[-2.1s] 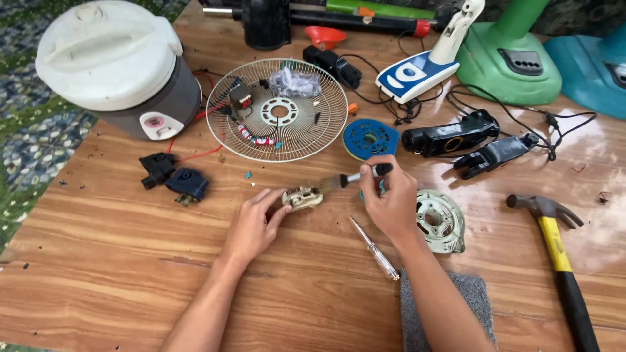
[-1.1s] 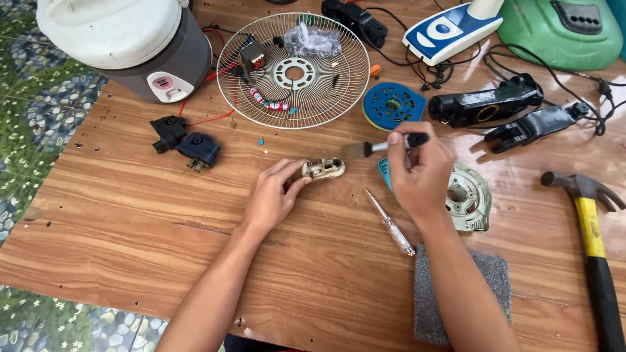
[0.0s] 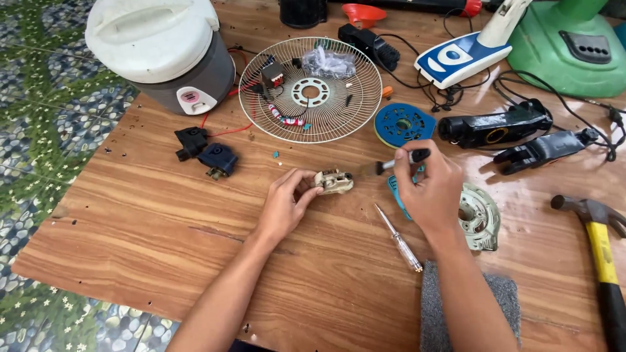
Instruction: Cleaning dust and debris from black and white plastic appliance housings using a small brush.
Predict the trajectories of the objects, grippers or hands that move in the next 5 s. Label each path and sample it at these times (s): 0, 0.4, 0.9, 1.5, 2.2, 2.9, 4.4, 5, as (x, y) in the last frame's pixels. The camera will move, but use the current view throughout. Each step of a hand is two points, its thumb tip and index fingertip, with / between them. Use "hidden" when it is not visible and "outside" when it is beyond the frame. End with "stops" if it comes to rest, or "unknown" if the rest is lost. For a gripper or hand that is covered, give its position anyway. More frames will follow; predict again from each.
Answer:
small paintbrush with black and silver handle: (391, 163) (378, 163) (385, 163) (377, 165) (392, 163) (394, 164) (393, 159) (380, 161)
cream plastic gearbox housing: (334, 182) (336, 185) (335, 184) (333, 186) (331, 182) (331, 182) (320, 186) (311, 176)
left hand: (320, 191)/(317, 177) (320, 192)/(319, 179) (320, 192)/(318, 180) (318, 192)/(318, 180) (312, 192)/(312, 178) (312, 192)/(313, 178) (309, 205)/(303, 190) (304, 181)/(305, 180)

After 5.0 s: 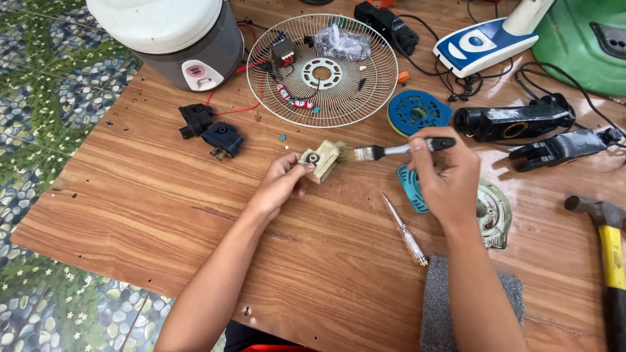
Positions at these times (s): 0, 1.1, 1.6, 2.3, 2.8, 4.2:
small paintbrush with black and silver handle: (395, 150) (385, 152) (397, 151) (437, 141) (423, 146) (377, 152)
cream plastic gearbox housing: (321, 161) (320, 150) (326, 158) (367, 132) stops
dark navy plastic gearbox housing: (223, 139) (223, 139) (223, 139) (228, 140) (259, 177) (321, 172)
left hand: (313, 166)/(314, 165) (312, 162)/(309, 166) (319, 169)/(317, 165) (225, 126)/(209, 123) (259, 174)/(249, 159) (312, 175)/(308, 160)
right hand: (425, 137)/(417, 138) (409, 146)/(408, 140) (420, 139)/(422, 137) (460, 130)/(461, 126) (440, 135)/(442, 134) (397, 144)/(390, 143)

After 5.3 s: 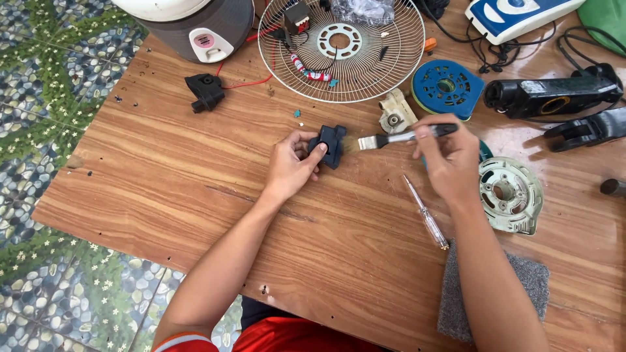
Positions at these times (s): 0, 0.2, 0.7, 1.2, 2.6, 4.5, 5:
small paintbrush with black and silver handle: (400, 137) (402, 136) (394, 136) (398, 136) (419, 125) (435, 123) (435, 121)
dark navy plastic gearbox housing: (329, 146) (329, 145) (327, 146) (331, 150) (345, 160) stops
right hand: (419, 127)/(414, 127) (427, 123)/(417, 125) (413, 127)/(406, 126) (422, 123)/(414, 124) (445, 112)/(443, 113) (467, 107)/(455, 111) (468, 106)/(454, 111)

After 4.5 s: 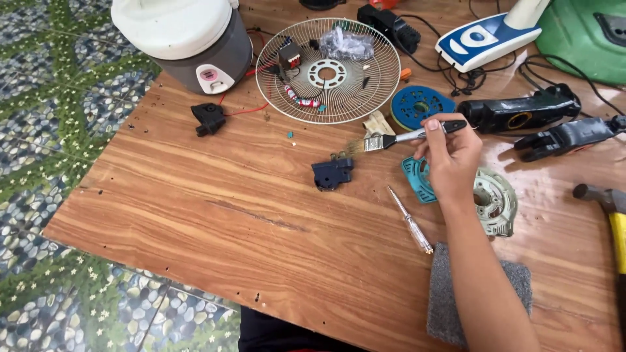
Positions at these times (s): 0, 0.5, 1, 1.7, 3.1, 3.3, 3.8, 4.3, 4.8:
small paintbrush with black and silver handle: (407, 136) (407, 134) (406, 140) (399, 144) (371, 150) (377, 148) (377, 149) (391, 140) (391, 136)
dark navy plastic gearbox housing: (332, 173) (332, 173) (332, 173) (334, 171) (316, 165) (313, 164) (317, 164) stops
right hand: (433, 120)/(424, 125) (434, 120)/(423, 125) (433, 123)/(422, 128) (409, 131)/(407, 135) (393, 138)/(386, 138) (394, 140)/(390, 141) (392, 138)/(387, 137) (394, 141)/(391, 136) (395, 135)/(390, 132)

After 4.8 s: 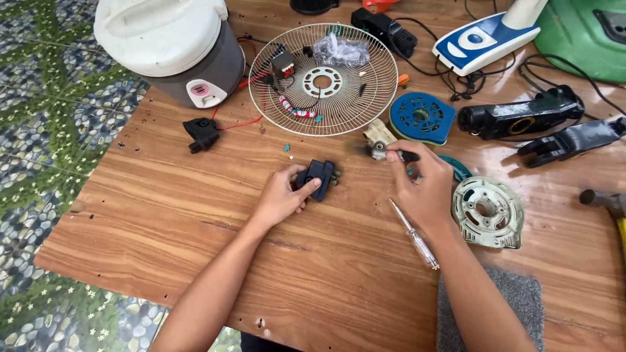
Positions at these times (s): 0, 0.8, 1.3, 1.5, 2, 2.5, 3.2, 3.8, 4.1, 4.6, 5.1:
small paintbrush with black and silver handle: (389, 154) (282, 231) (357, 186) (380, 173) (383, 168) (384, 164) (374, 175) (392, 219) (383, 218) stops
dark navy plastic gearbox housing: (319, 180) (317, 179) (315, 180) (316, 178) (325, 183) (323, 184) (321, 185) (330, 190) (326, 188) stops
left hand: (315, 183)/(311, 176) (318, 190)/(310, 170) (315, 188)/(310, 170) (314, 189)/(317, 173) (307, 196)/(318, 185) (305, 197)/(317, 188) (307, 196)/(317, 189) (314, 205)/(327, 188) stops
right hand: (393, 153)/(388, 150) (314, 289)/(304, 282) (320, 309)/(316, 292) (402, 165)/(397, 164) (401, 152)/(391, 159) (405, 149)/(392, 159) (393, 162)/(386, 169) (389, 230)/(391, 222) (398, 227)/(399, 219) stops

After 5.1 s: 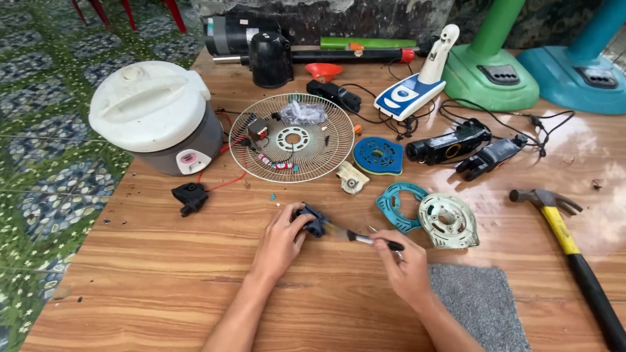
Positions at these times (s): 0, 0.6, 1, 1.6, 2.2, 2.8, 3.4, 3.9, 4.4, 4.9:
small paintbrush with black and silver handle: (363, 239) (366, 236) (373, 243) (357, 241) (366, 243) (378, 250) (375, 250) (385, 240) (375, 239) (377, 234)
dark navy plastic gearbox housing: (311, 220) (315, 221) (314, 223) (312, 225) (314, 226) (320, 227) stops
left hand: (304, 235)/(312, 218) (304, 236)/(312, 218) (306, 238)/(313, 221) (304, 240)/(315, 224) (305, 240)/(316, 224) (309, 239)/(318, 225) (314, 239)/(319, 228) (321, 240)/(318, 227) (326, 249)/(315, 231) (327, 257)/(312, 236)
right hand: (379, 243)/(375, 236) (381, 250)/(378, 239) (377, 248)/(375, 239) (370, 250)/(368, 243) (378, 249)/(376, 245) (387, 245)/(381, 250) (389, 245)/(383, 249) (399, 237)/(391, 240) (387, 235)/(385, 235) (379, 239)/(381, 236)

